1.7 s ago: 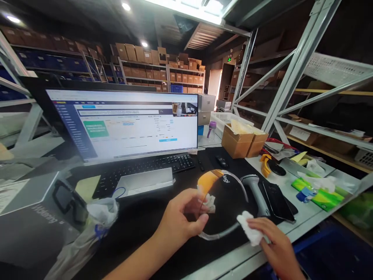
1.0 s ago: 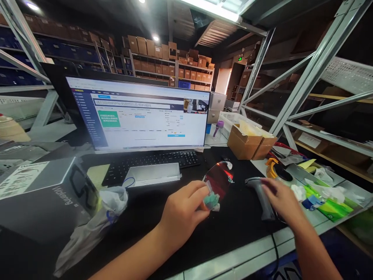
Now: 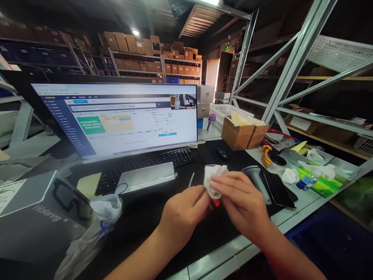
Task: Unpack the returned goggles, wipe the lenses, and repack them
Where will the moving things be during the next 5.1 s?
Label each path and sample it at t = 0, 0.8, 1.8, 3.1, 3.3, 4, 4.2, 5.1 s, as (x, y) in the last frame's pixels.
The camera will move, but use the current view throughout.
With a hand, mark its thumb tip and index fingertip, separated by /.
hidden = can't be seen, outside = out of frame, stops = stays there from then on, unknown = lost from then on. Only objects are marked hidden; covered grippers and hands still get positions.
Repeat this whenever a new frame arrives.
red mirrored goggles: (214, 199) (211, 177) (223, 181) (223, 189) (221, 186) (215, 184) (211, 182) (215, 181)
white lens cleaning cloth: (214, 179) (213, 196) hidden (224, 187) (222, 195) (219, 202) (214, 202) (214, 203)
left hand: (207, 200)/(210, 196) (201, 197)/(205, 193) (205, 205)/(211, 200) (208, 206)/(211, 206) (208, 206)/(211, 207) (205, 202)/(206, 202) (203, 199)/(203, 201) (208, 204)/(215, 193)
right hand: (223, 196)/(207, 188) (220, 194)/(217, 192) unknown

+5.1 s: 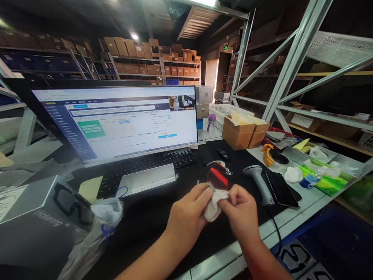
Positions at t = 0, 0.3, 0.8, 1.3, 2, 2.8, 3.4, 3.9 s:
red mirrored goggles: (216, 181) (215, 183) (214, 182) (217, 201) (219, 166) (215, 181) (217, 178) (221, 180)
white lens cleaning cloth: (214, 204) (224, 192) (209, 203) (259, 195) (229, 196) (227, 209) (224, 204) (221, 212)
left hand: (209, 205)/(216, 194) (203, 208)/(218, 196) (202, 201)/(206, 199) (197, 201)/(203, 207) (203, 199)/(204, 187) (218, 210)/(214, 225) (212, 206)/(211, 219) (211, 205)/(209, 220)
right hand: (218, 198)/(233, 206) (226, 182)/(242, 188) (213, 206)/(225, 210) (264, 200)/(282, 208) (228, 193)/(242, 200) (228, 200)/(237, 203) (226, 199)/(240, 200) (222, 207)/(236, 210)

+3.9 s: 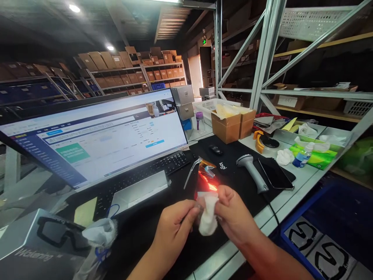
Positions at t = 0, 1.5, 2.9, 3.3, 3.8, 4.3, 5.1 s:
red mirrored goggles: (205, 180) (207, 176) (185, 178) (202, 174) (208, 188) (208, 187) (203, 179)
white lens cleaning cloth: (207, 213) (211, 206) (208, 204) (200, 212) (224, 204) (230, 206) (217, 204)
left hand: (197, 208)/(198, 223) (201, 207)/(198, 224) (181, 196)/(187, 208) (193, 205)/(192, 215) (195, 212)/(194, 221) (187, 206)/(186, 223) (183, 206)/(181, 221)
right hand: (205, 208)/(225, 207) (211, 196)/(225, 196) (210, 200)/(226, 206) (200, 205)/(218, 211) (220, 189)/(234, 189) (227, 198)/(245, 194) (221, 187)/(226, 196)

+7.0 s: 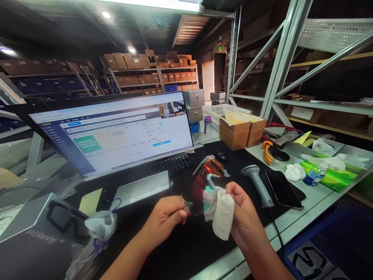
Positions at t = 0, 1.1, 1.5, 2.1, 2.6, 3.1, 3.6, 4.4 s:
red mirrored goggles: (205, 182) (208, 191) (210, 187) (202, 185) (204, 190) (202, 184) (205, 184) (211, 175)
white lens cleaning cloth: (220, 211) (214, 216) (212, 209) (217, 215) (196, 225) (218, 211) (192, 218) (202, 207)
left hand: (187, 211)/(183, 225) (189, 216)/(185, 230) (189, 210)/(188, 225) (183, 207)/(182, 224) (188, 207)/(186, 223) (188, 206)/(185, 224) (192, 212)/(195, 221) (183, 207)/(183, 179)
right hand: (223, 198)/(228, 197) (218, 211)/(229, 213) (218, 213)/(226, 230) (215, 206)/(224, 209) (205, 217)/(212, 235) (216, 198)/(223, 202) (194, 219)/(214, 224) (214, 206)/(221, 221)

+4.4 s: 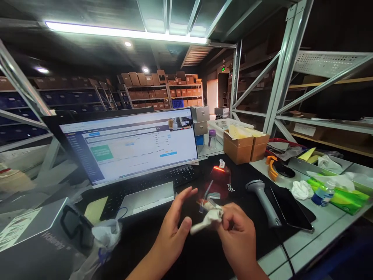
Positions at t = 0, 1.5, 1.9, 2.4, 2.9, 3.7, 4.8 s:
red mirrored goggles: (217, 187) (204, 211) (209, 217) (199, 233) (198, 234) (198, 234) (193, 247)
white lens cleaning cloth: (209, 218) (216, 213) (219, 219) (223, 238) (215, 253) (212, 250) (188, 244)
left hand: (190, 216)/(190, 189) (191, 221)/(201, 202) (194, 225)/(207, 208) (179, 231)/(200, 220) (188, 232)/(203, 221) (187, 227)/(192, 222) (185, 226)/(188, 226)
right hand: (220, 219)/(227, 234) (212, 213)/(233, 223) (217, 218)/(238, 224) (237, 238)/(251, 233) (225, 241)/(232, 240) (216, 242)/(226, 234) (197, 229)/(210, 223)

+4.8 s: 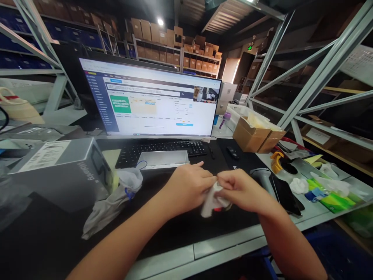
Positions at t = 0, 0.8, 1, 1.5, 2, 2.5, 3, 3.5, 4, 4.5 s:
red mirrored goggles: (217, 202) (215, 194) (214, 192) (218, 182) (228, 171) (225, 172) (229, 174) (221, 170) (219, 171) (215, 170)
white lens cleaning cloth: (213, 200) (233, 208) (225, 204) (270, 178) (219, 188) (220, 182) (218, 188) (252, 172) (234, 181) (229, 182)
left hand: (210, 186)/(212, 187) (203, 180)/(212, 177) (206, 182)/(213, 181) (202, 174)/(207, 172) (212, 177)/(212, 170) (208, 177)/(213, 166) (210, 178)/(214, 167) (208, 171)/(210, 161) (204, 169)/(210, 161) (199, 167)/(206, 161)
right hand: (221, 191)/(236, 188) (238, 198)/(255, 195) (230, 197)/(243, 195) (267, 174)/(265, 175) (223, 190)/(231, 206) (225, 179)/(233, 192) (223, 184)/(232, 197) (253, 164)/(249, 165) (237, 167)/(233, 156) (227, 168)/(223, 162)

